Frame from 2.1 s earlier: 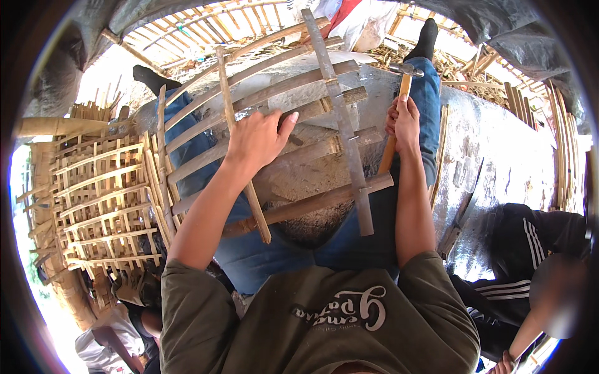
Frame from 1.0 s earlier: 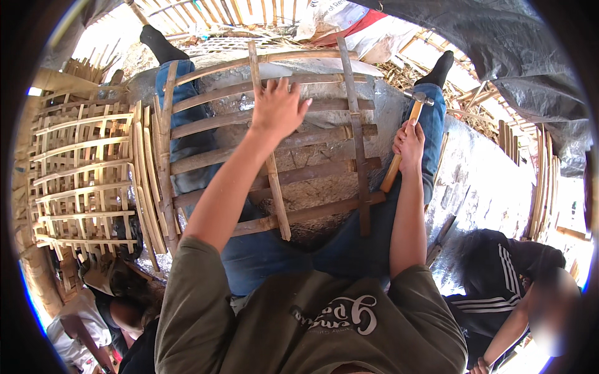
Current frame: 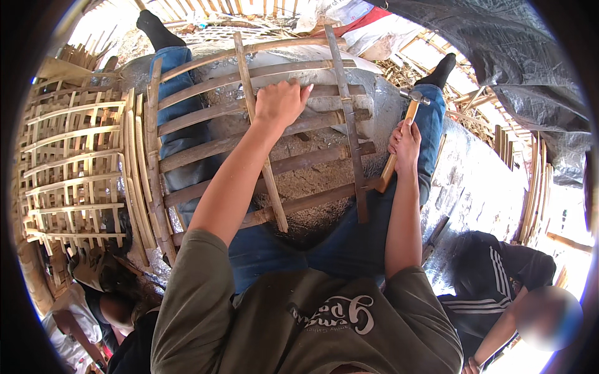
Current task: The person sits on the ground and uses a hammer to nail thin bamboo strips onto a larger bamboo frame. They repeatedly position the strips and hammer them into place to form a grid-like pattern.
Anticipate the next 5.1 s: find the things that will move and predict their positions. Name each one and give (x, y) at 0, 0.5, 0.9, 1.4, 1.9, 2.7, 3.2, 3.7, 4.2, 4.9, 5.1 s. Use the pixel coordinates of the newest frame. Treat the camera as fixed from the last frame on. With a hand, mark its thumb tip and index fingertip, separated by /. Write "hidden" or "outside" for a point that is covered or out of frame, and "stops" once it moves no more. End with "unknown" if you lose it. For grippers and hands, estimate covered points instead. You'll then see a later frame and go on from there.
bamboo grid frame: (260, 140) (263, 138) (272, 136) (277, 136) (274, 138) (268, 139) (261, 139) stops
hammer with wooden handle: (405, 129) (388, 104) (359, 92) (367, 91) (373, 100) (382, 111) (387, 117) (387, 117) (389, 117) (381, 120) (378, 121)
left hand: (311, 88)/(289, 95) (311, 89)/(283, 109) (319, 86)/(293, 107) (323, 85)/(297, 105) (321, 86)/(295, 106) (315, 86)/(288, 105) (311, 89)/(283, 109) stops
right hand: (408, 118)/(400, 126) (387, 109)/(393, 112) (361, 98)/(372, 94) (365, 96)/(378, 93) (371, 102)/(383, 99) (379, 110)/(386, 112) (383, 116)/(388, 119) (380, 112)/(383, 116) (381, 105)/(383, 112) (375, 107)/(378, 114) (372, 107)/(376, 115)

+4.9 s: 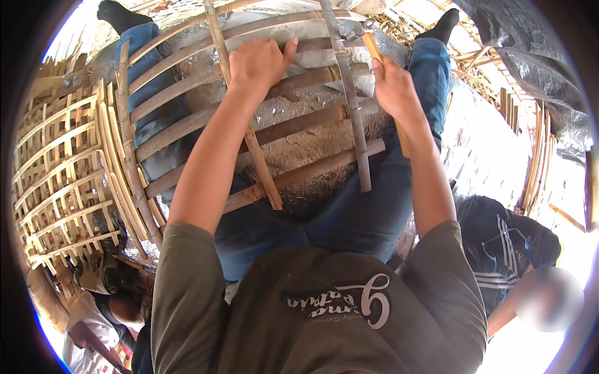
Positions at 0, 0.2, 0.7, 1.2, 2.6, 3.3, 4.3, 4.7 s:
bamboo grid frame: (241, 103) (242, 102) (243, 100) (239, 91) (237, 123) (236, 122) (246, 116) (249, 116)
hammer with wooden handle: (384, 75) (380, 77) (412, 88) (412, 88) (415, 84) (411, 86) (412, 89) (417, 75)
left hand: (296, 42)/(264, 66) (296, 41)/(264, 66) (292, 41)/(259, 61) (287, 40)/(257, 56) (290, 75)/(256, 89) (265, 32)/(237, 53) (286, 27)/(266, 47) (280, 28)/(270, 48)
right hand: (376, 60)/(380, 69) (372, 61)/(377, 70) (420, 71)/(409, 78) (424, 70)/(415, 74) (426, 71)/(416, 72) (423, 71)/(411, 74) (422, 72)/(410, 77) (417, 58)/(407, 70)

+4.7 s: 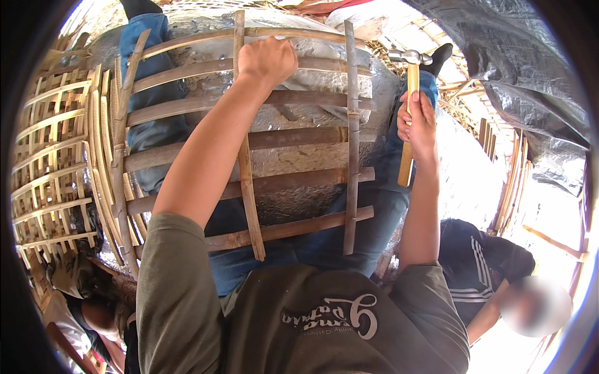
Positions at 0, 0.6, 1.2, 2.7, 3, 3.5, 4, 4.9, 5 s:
hammer with wooden handle: (412, 108) (406, 106) (396, 88) (390, 91) (395, 91) (397, 95) (393, 94) (395, 103) (394, 101)
left hand: (290, 46)/(275, 64) (291, 46)/(274, 65) (290, 51)/(283, 59) (289, 58)/(287, 64) (295, 50)/(285, 60) (293, 47)/(280, 63) (288, 52)/(279, 64) (290, 46)/(274, 64) (290, 47)/(274, 63)
right hand: (414, 92)/(403, 102) (401, 102)/(398, 112) (392, 90)/(398, 95) (388, 97)/(398, 99) (390, 96)/(399, 97) (389, 96)/(395, 97) (389, 93)/(393, 97) stops

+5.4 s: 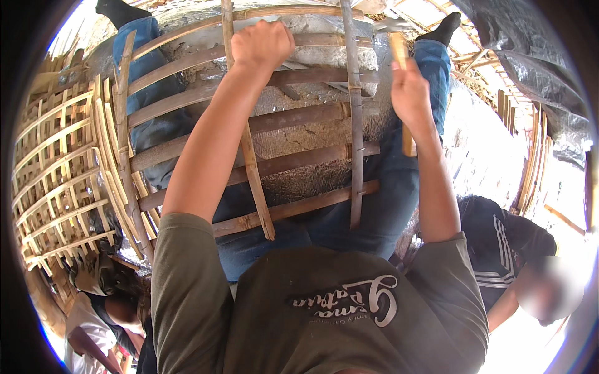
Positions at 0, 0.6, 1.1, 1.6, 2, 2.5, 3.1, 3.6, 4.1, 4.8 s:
bamboo grid frame: (245, 117) (247, 118) (244, 117) (236, 106) (241, 109) (246, 129) (248, 144) (250, 145) (251, 137) (252, 144)
hammer with wooden handle: (402, 75) (412, 85) (416, 91) (419, 91) (419, 93) (418, 90) (408, 91) (426, 111) (428, 97) (365, 29)
left hand: (284, 25)/(271, 44) (282, 23)/(267, 40) (277, 24)/(259, 39) (271, 25)/(253, 38) (265, 11)/(244, 23) (273, 41)/(254, 53) (300, 41)/(280, 42) (322, 55)/(295, 65) (311, 42)/(284, 23) (314, 46)/(286, 23)
right hand: (396, 61)/(397, 67) (419, 66)/(407, 76) (428, 72)/(419, 76) (431, 76)/(423, 79) (430, 75)/(420, 77) (430, 73)/(419, 75) (418, 74)/(408, 78) (436, 88)/(424, 97) (426, 82)/(419, 98) (365, 36)/(377, 33)

